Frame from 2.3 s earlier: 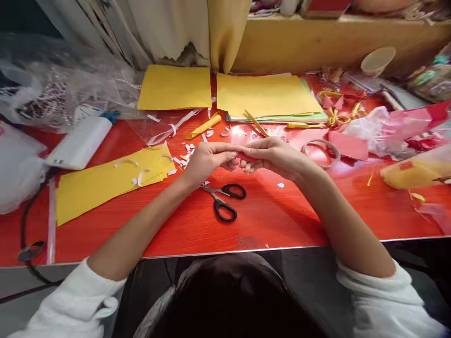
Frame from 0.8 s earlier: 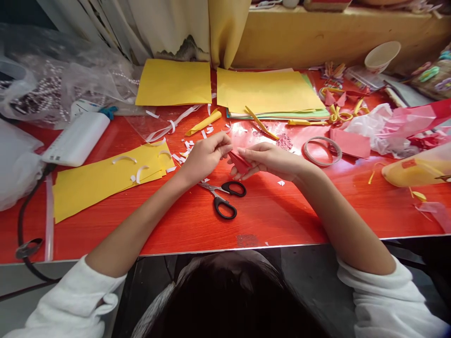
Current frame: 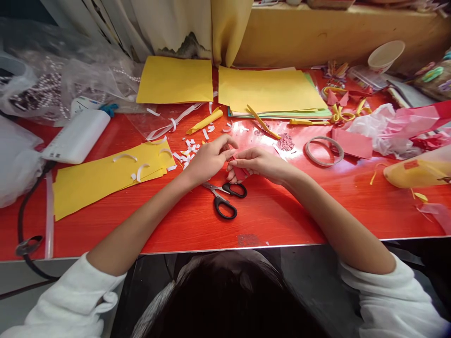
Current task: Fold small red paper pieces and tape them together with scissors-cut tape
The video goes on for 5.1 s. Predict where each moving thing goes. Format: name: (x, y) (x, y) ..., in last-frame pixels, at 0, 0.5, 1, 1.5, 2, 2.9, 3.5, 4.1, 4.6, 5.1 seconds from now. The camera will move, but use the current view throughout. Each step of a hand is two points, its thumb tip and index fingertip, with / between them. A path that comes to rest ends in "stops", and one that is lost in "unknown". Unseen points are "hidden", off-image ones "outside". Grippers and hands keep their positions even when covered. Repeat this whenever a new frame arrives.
small folded red paper: (238, 171) (237, 167) (236, 167) (235, 165) (233, 155) (237, 149) (237, 149) (241, 141) (238, 134) (236, 138)
left hand: (234, 151)/(237, 150) (232, 147)/(231, 154) (233, 148)/(229, 154) (237, 148)/(233, 146) (234, 146)/(236, 147) (233, 151)/(243, 140) (234, 149)/(241, 142) (240, 153)/(244, 144) (238, 142)/(236, 142) (233, 138)/(230, 141)
right hand: (227, 163)/(228, 173) (226, 165)/(233, 176) (229, 156)/(226, 169) (229, 156)/(230, 167) (236, 151)/(230, 153) (241, 150)/(238, 149) (241, 146)/(242, 148) (248, 140)/(244, 141) (246, 140)/(241, 138) (242, 145)/(235, 145)

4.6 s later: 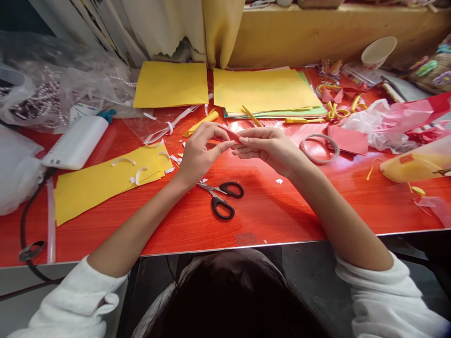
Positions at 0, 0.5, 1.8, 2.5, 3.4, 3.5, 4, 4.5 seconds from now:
small folded red paper: (232, 135) (230, 139) (222, 135) (225, 140) (224, 149) stops
left hand: (232, 142)/(230, 143) (227, 139)/(225, 142) (228, 137)/(227, 144) (226, 134)/(225, 143) (235, 140)/(222, 153) (236, 142)/(222, 153) (234, 141)/(222, 152) (227, 137)/(218, 149)
right hand: (240, 140)/(235, 139) (237, 145)/(230, 146) (231, 149)/(228, 151) (227, 154)/(227, 160) (224, 155)/(223, 163) (225, 155)/(223, 164) (228, 165)/(224, 165) (223, 167)/(224, 175)

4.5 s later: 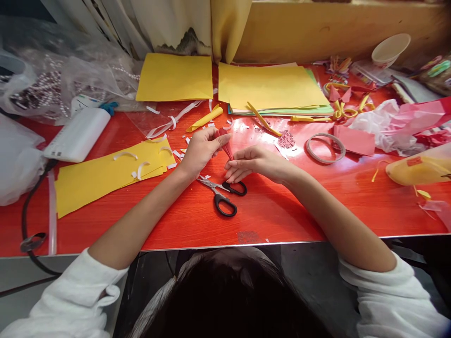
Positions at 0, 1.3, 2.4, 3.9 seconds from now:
small folded red paper: (228, 148) (229, 148) (236, 149) (228, 159)
left hand: (232, 134)/(223, 145) (235, 139)/(229, 141) (239, 147)/(238, 153) (228, 141)/(223, 151)
right hand: (227, 164)/(227, 172) (226, 159)/(231, 170) (236, 140)/(241, 150) (225, 161)/(232, 174)

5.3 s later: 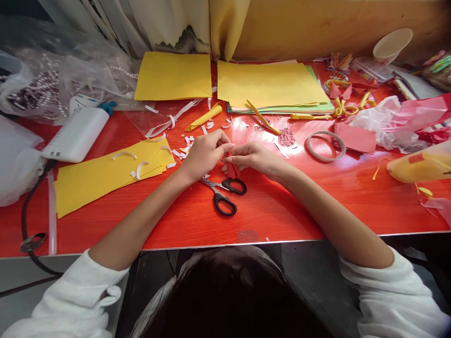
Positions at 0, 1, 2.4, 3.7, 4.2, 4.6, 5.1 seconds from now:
small folded red paper: (234, 166) (234, 164) (237, 162) (231, 160) (228, 156) stops
left hand: (232, 145)/(230, 149) (238, 139)/(227, 149) (238, 142)/(229, 148) (233, 142)/(230, 145) (236, 141)/(227, 149) (240, 142)/(227, 150) (241, 139)/(227, 149)
right hand: (225, 159)/(228, 171) (226, 153)/(222, 165) (231, 152)/(223, 162) (228, 158)/(222, 165) (224, 165)/(222, 168) (221, 163)/(220, 166) (220, 163)/(222, 170)

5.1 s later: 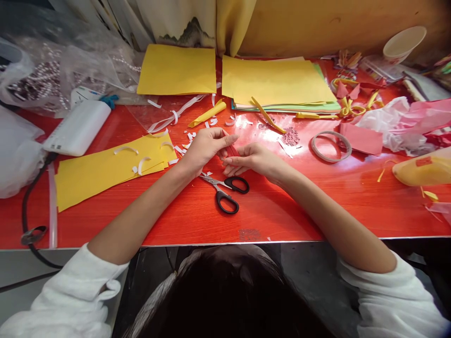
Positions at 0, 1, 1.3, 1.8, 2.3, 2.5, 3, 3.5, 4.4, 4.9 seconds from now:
small folded red paper: (232, 152) (231, 149) (229, 149) (229, 152) (228, 154) (228, 152) (232, 137) (234, 135) (234, 149) (233, 147)
left hand: (245, 136)/(230, 147) (236, 122)/(225, 141) (233, 120)/(222, 144) (236, 127)/(227, 137) (237, 140)/(230, 147) (236, 138)/(227, 147) (238, 140)/(229, 148) (235, 147)/(227, 153) (245, 138)/(231, 153) (242, 136)/(228, 151)
right hand: (223, 161)/(225, 167) (227, 164)/(228, 169) (226, 164)/(231, 168) (229, 152)/(231, 161) (230, 152)/(227, 158) (230, 152)/(227, 160) (230, 151)/(230, 159) (231, 152)/(230, 159) (226, 158)/(228, 165) (230, 157)/(236, 168)

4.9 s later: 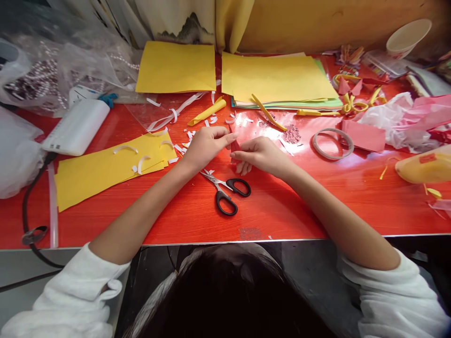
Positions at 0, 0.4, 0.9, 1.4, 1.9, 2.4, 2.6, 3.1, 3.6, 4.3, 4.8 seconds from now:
small folded red paper: (234, 146) (232, 138) (231, 145) (230, 146) (238, 146) (233, 150) (234, 138) (239, 129) (237, 133) (238, 135) (241, 138)
left hand: (242, 134)/(229, 150) (235, 131)/(234, 142) (239, 130)/(230, 144) (236, 121)/(233, 140) (237, 119)/(238, 133) (229, 124)/(229, 119) (234, 137)/(233, 123) (233, 141)/(237, 134) (233, 138)/(235, 135) (232, 140)/(233, 127) (233, 139)/(238, 136)
right hand: (230, 155)/(237, 166) (231, 150)/(233, 150) (224, 158)/(230, 165) (230, 153)/(227, 168) (236, 140)/(228, 150) (233, 146)/(228, 154) (235, 141)/(230, 147) (234, 147)/(233, 141) (237, 145)/(232, 141) (242, 133)/(242, 139) (239, 138)/(239, 138)

